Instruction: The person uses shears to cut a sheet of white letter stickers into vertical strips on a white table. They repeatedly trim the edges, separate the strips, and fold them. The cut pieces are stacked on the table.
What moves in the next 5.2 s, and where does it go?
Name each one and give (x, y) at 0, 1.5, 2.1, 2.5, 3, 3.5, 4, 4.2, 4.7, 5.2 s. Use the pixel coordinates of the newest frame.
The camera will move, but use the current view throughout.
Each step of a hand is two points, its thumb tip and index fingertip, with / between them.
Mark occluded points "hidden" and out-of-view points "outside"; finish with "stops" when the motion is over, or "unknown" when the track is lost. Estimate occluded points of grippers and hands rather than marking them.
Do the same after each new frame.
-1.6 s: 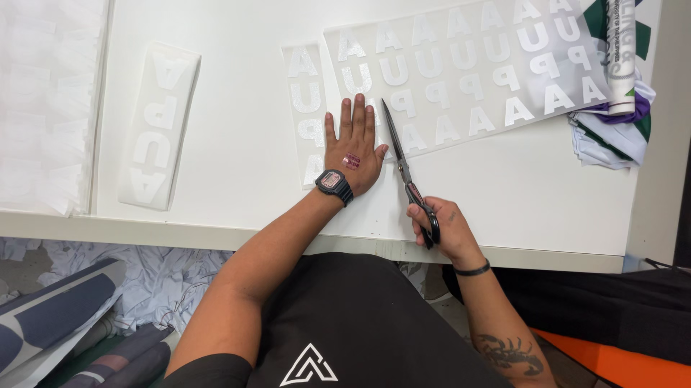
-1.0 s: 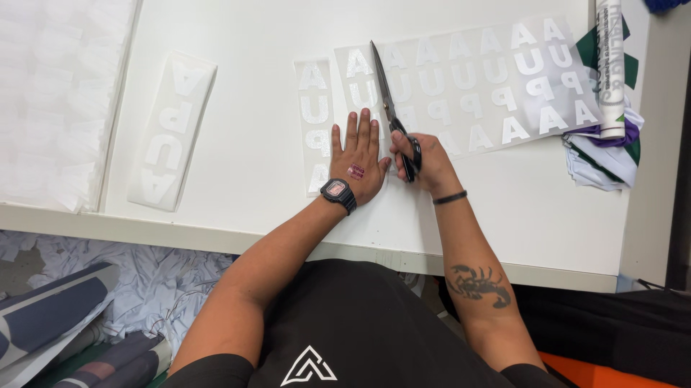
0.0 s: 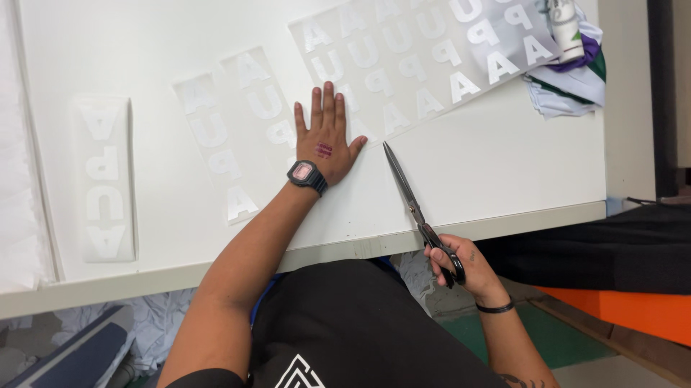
black-handled shears: (418, 216) (411, 202) (403, 190) (402, 191) (398, 180) (387, 154) (372, 123) (362, 106) (350, 68) (425, 189)
sheet of white letter stickers: (426, 59) (420, 54) (411, 54) (408, 55) (408, 52) (405, 48) (403, 44) (403, 41) (421, 31) (424, 41)
letter sticker strip: hidden hidden hidden hidden hidden hidden hidden hidden (299, 87) (252, 111)
right hand: (429, 249)/(427, 256) (419, 231)/(419, 240) (413, 217)/(412, 228) (413, 220)/(412, 229) (409, 209)/(411, 219) (397, 180)/(398, 191) (383, 145)/(385, 161) (370, 122)/(374, 141) (370, 85)/(364, 111) (438, 232)/(422, 229)

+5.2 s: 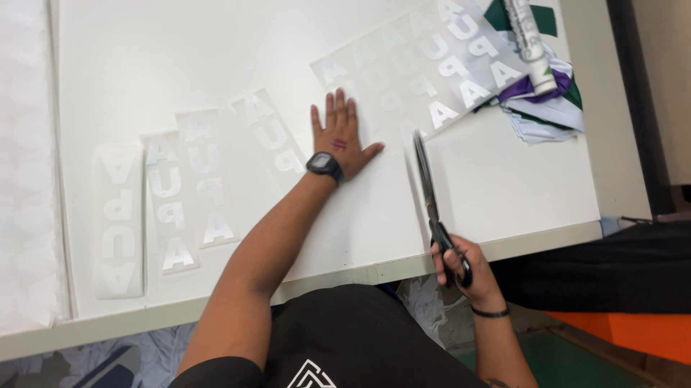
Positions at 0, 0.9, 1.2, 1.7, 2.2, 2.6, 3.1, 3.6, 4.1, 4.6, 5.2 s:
black-handled shears: (434, 213) (392, 250) (388, 247) (388, 250) (388, 245) (377, 223) (365, 191) (341, 135) (404, 198) (422, 254) (413, 234)
sheet of white letter stickers: (423, 78) (373, 117) (375, 116) (375, 115) (375, 114) (374, 113) (377, 111) (380, 103) (392, 105) stops
left hand: (384, 145)/(351, 94) (343, 184)/(310, 138) stops
right hand: (451, 255)/(434, 254) (406, 284)/(405, 290) (398, 281)/(400, 290) (396, 283)/(399, 294) (396, 278)/(400, 288) (384, 252)/(390, 264) (370, 215)/(374, 228) (345, 149)/(350, 170) (431, 236)/(410, 240) (436, 285)/(432, 293) (422, 264)/(422, 273)

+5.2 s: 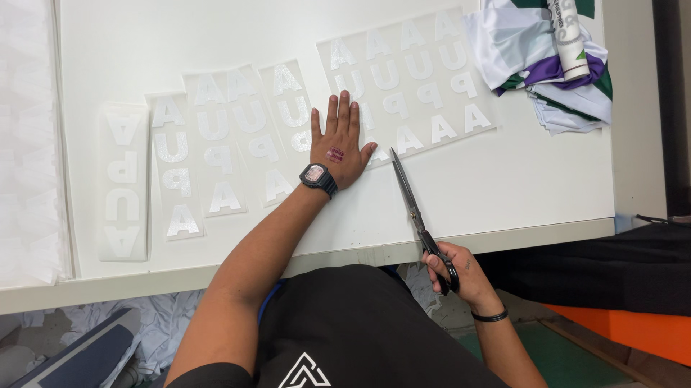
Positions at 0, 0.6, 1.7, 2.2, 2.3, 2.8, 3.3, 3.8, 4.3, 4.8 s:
black-handled shears: (419, 223) (418, 222) (400, 152) (385, 98) (382, 88) (451, 208) (425, 243) (418, 221) stops
sheet of white letter stickers: (405, 88) hidden (412, 84) (412, 86) (412, 84) (426, 89) (394, 92) (397, 88) stops
right hand: (426, 255)/(424, 263) (423, 252)/(422, 262) (406, 173)/(403, 189) (385, 105)/(385, 129) (382, 95)/(381, 121) (475, 249)/(447, 247) (436, 275)/(429, 282) (425, 249)/(420, 259) stops

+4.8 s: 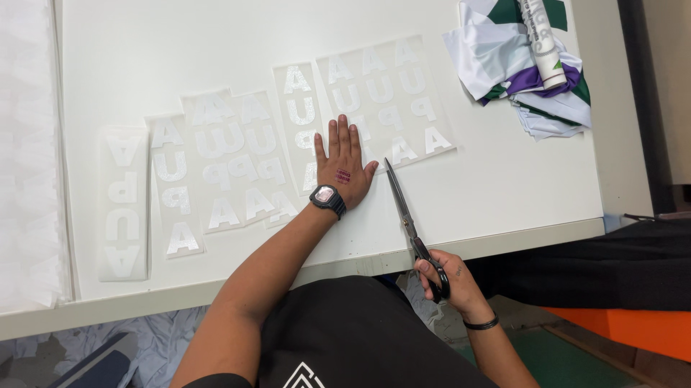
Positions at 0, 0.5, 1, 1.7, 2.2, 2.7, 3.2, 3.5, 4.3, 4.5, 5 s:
black-handled shears: (411, 232) (407, 209) (401, 181) (386, 122) (432, 152) (440, 263) (429, 233) stops
sheet of white letter stickers: (385, 106) (387, 105) (390, 103) (397, 100) (405, 101) (390, 114) (389, 112) (389, 111) (390, 113) (390, 112) (395, 113)
left hand: (374, 163)/(351, 126) (377, 160)/(353, 124) (379, 159)/(357, 121) (382, 156)/(358, 119) (354, 170)/(333, 131) (387, 160)/(372, 115) unknown
right hand: (418, 259)/(414, 270) (415, 235)/(412, 246) (408, 203)/(406, 217) (389, 130)/(387, 152) (464, 185)/(434, 191) (459, 297)/(446, 302) (436, 263)/(431, 270) (433, 262)/(431, 271) stops

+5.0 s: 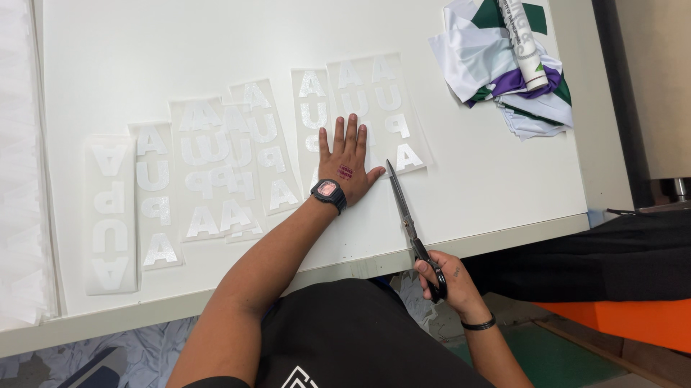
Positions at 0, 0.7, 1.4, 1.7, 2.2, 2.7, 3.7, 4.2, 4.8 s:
black-handled shears: (412, 233) (404, 205) (395, 164) (390, 138) (427, 155) (431, 268) (416, 244) stops
sheet of white letter stickers: (379, 115) (379, 115) (379, 115) (377, 114) (392, 117) (375, 122) (369, 122) stops
left hand: (383, 169)/(362, 125) (384, 166)/(364, 124) (384, 167)/(364, 124) (384, 166)/(364, 123) (347, 181)/(323, 139) (382, 176)/(365, 125) unknown
right hand: (415, 260)/(417, 272) (408, 228)/(407, 242) (401, 182)/(399, 199) (393, 149)/(390, 169) (457, 188)/(429, 195) (444, 302)/(435, 308) (417, 272)/(416, 284) stops

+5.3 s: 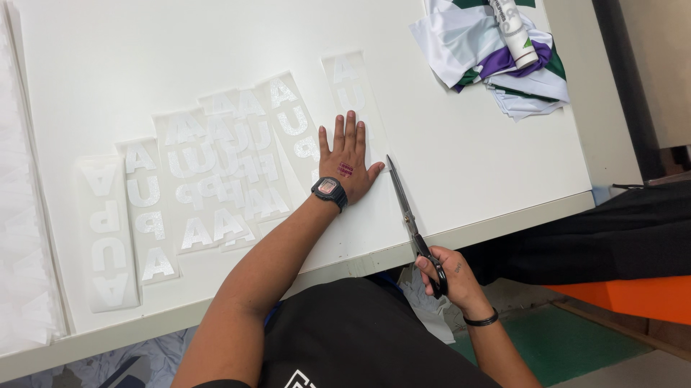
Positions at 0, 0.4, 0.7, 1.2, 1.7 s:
black-handled shears: (413, 227) (407, 212) (405, 200) (398, 169) (394, 144)
right hand: (416, 256)/(419, 269) (410, 238)/(413, 253) (408, 225)/(408, 240) (404, 190)/(403, 208) (398, 161)/(398, 180)

